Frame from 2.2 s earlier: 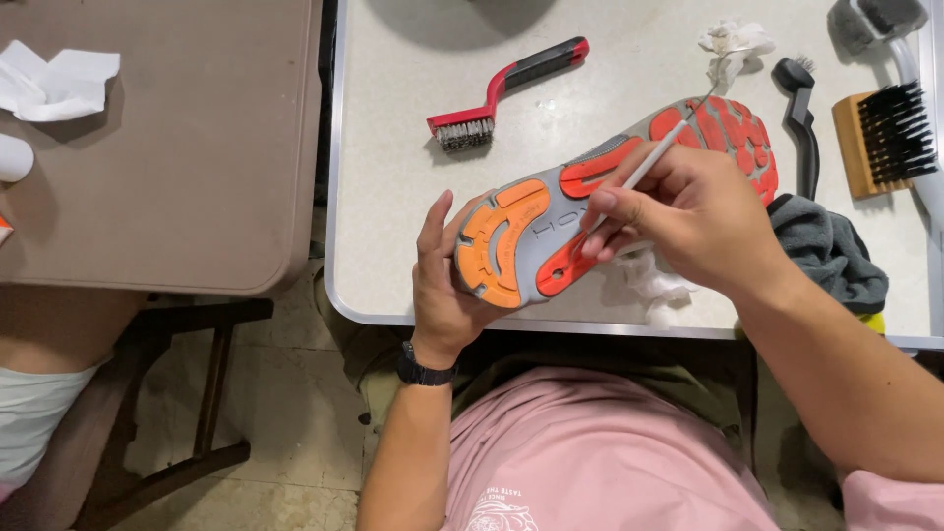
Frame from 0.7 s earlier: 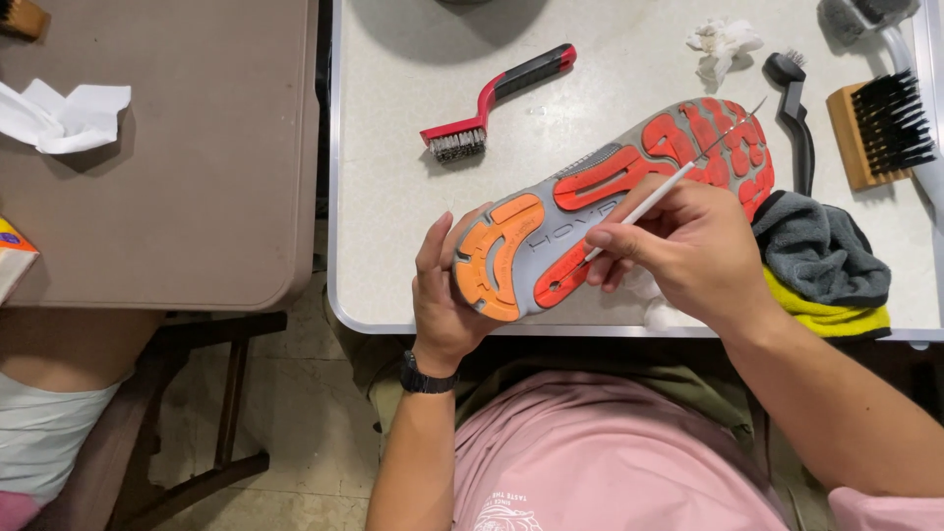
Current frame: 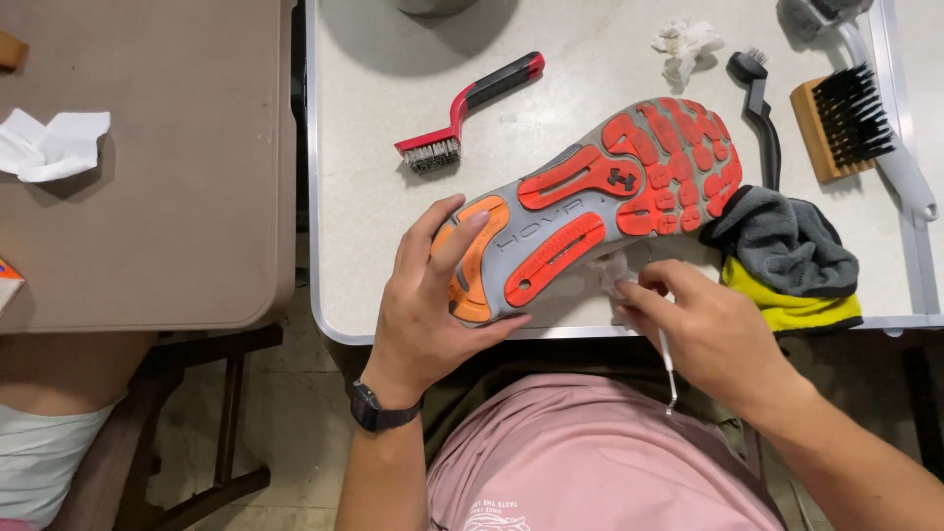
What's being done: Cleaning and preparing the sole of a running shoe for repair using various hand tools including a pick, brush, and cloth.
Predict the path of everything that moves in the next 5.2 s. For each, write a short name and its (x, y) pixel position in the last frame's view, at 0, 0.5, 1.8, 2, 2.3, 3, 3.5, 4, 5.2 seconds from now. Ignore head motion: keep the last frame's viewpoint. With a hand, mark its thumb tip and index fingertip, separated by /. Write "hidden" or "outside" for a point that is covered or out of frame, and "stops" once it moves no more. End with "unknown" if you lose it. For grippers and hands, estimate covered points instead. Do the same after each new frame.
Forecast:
white double-ended metal pick: (662, 339) (669, 300) (719, 189) (702, 234) (753, 216) (676, 190) (679, 236) (698, 206) (705, 239)
crumpled white tissue: (617, 277) (590, 243) (585, 239) (583, 238) (583, 238) (584, 242) (592, 241) (602, 237) (599, 232)
left hand: (530, 312)/(480, 220) (532, 287)/(552, 257) (516, 295)/(543, 258) (518, 293)/(540, 255) (518, 298)/(539, 258) (518, 296)/(538, 254) (517, 301)/(529, 247) (513, 306)/(543, 234) (502, 297)/(541, 248)
right hand: (633, 304)/(628, 286) (632, 261)/(611, 251) (685, 216)/(659, 194) (720, 249)/(720, 206) (744, 235)/(721, 224) (648, 189)/(636, 205) (637, 229)/(638, 226) (653, 202)/(653, 220) (679, 224)/(665, 235)

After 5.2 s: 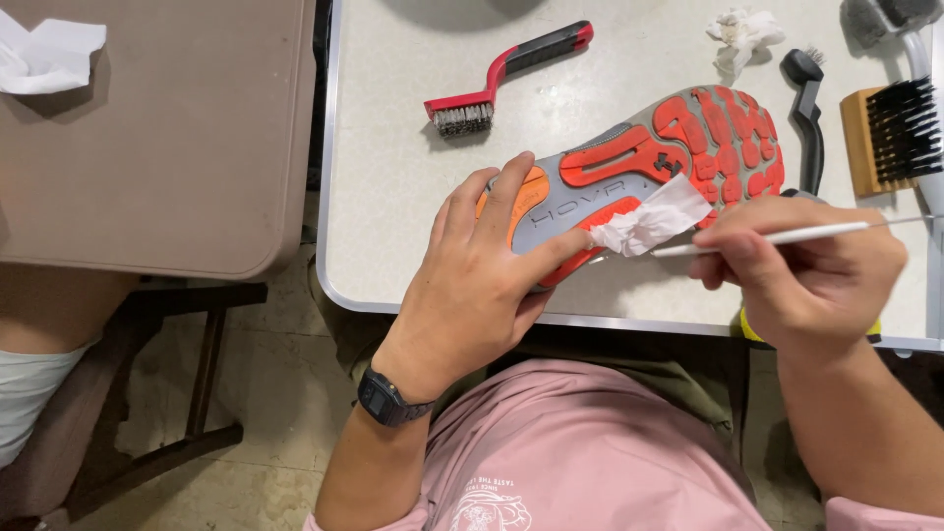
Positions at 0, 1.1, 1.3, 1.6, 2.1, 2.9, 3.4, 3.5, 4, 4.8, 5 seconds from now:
white double-ended metal pick: (764, 239) (720, 240) (796, 195) (803, 216) (763, 191) (749, 239) (700, 231) (668, 230) (689, 198) (721, 192) (738, 185)
crumpled white tissue: (649, 220) (653, 219) (676, 228) (671, 227) (666, 229) (662, 225) (641, 224) (641, 214) (671, 205) (704, 227) (706, 228)
left hand: (533, 277)/(585, 230) (533, 293)/(560, 210) (534, 296)/(560, 214) stops
right hand: (740, 220)/(717, 231) (686, 224)/(705, 221) (750, 188)/(756, 189) (758, 206)/(734, 213) (739, 179)/(718, 200) (700, 223)/(710, 223) (678, 232)/(664, 221) (657, 231)/(629, 222) (691, 213)/(669, 209) (696, 188)/(683, 190) (693, 190)/(693, 181)

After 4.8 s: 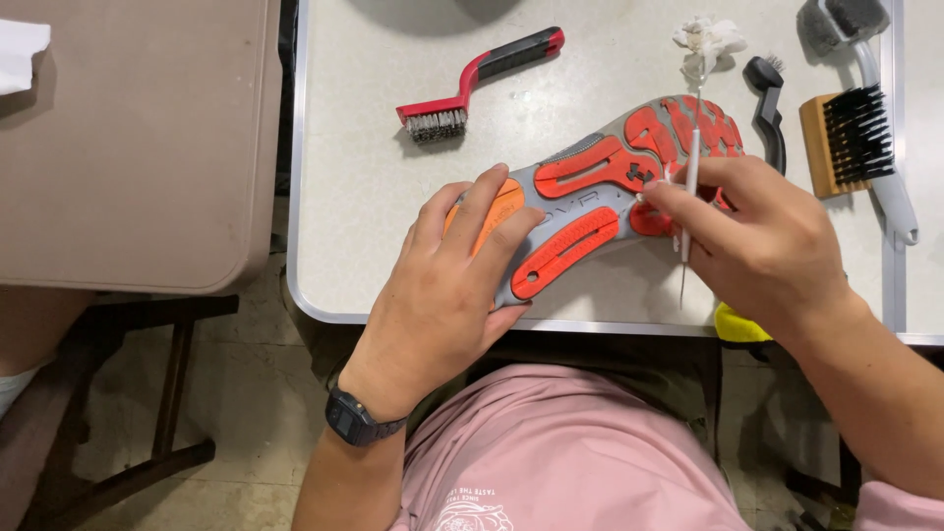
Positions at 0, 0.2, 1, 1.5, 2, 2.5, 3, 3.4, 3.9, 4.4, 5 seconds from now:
gray running shoe with orange-red sole: (597, 198) (596, 197) (597, 196) (597, 198) (598, 206) (599, 209) (600, 205) (594, 193) (591, 201) (596, 200) (614, 216)
white double-ended metal pick: (689, 196) (705, 189) (864, 74) (838, 162) (740, 223) (691, 214) (845, 153) (899, 120) (862, 170) (883, 191) (874, 186)
crumpled white tissue: (674, 229) (676, 230) (792, 148) (653, 62) stops
left hand: (513, 310)/(532, 216) (511, 308)/(532, 216) (514, 310)/(531, 217) (512, 310)/(532, 215) (512, 316)/(537, 226) (514, 321)/(542, 229) (520, 317)/(537, 221) (515, 297)/(399, 173) (489, 271)/(459, 197) (516, 279)/(501, 202) (508, 287)/(488, 212)
right hand: (665, 192)/(653, 194) (662, 194)/(662, 185) (799, 66)/(815, 67) (788, 150)/(769, 105) (714, 228)/(731, 215) (672, 222)/(675, 225) (862, 144)/(853, 118) (886, 113)/(868, 117) (859, 157)/(821, 164) (904, 173)/(868, 182) (891, 171)/(854, 180)

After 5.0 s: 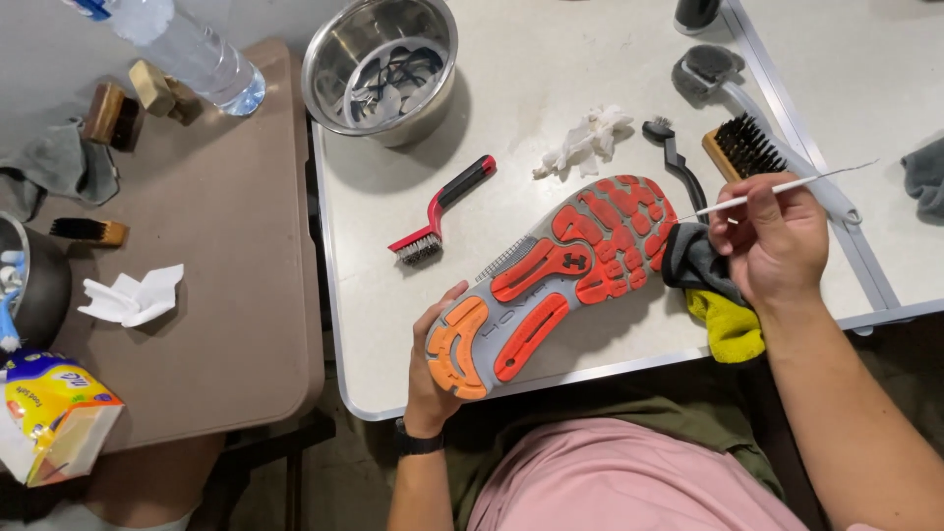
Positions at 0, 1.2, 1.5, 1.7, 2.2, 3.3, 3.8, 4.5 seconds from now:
gray running shoe with orange-red sole: (549, 280) (534, 273) (536, 272) (532, 274) (528, 276) (537, 294) stops
white double-ended metal pick: (757, 196) (739, 192) (737, 189) (738, 190) (737, 190) stops
left hand: (483, 357)/(450, 305) (507, 366)/(448, 303) (509, 369)/(449, 303) (507, 371)/(445, 298) (501, 365)/(451, 302) stops
right hand: (759, 182)/(743, 195) (744, 175)/(736, 190) (743, 174)/(735, 188) (742, 174)/(734, 191) (737, 175)/(732, 192) stops

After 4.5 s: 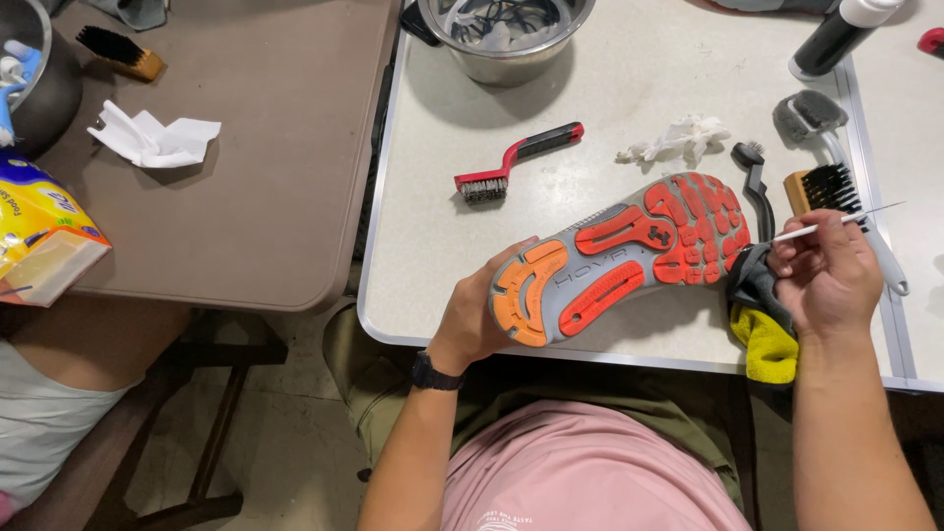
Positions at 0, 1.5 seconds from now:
white double-ended metal pick: (816, 227) (891, 209)
right hand: (825, 211)/(809, 228) (896, 198)/(882, 203)

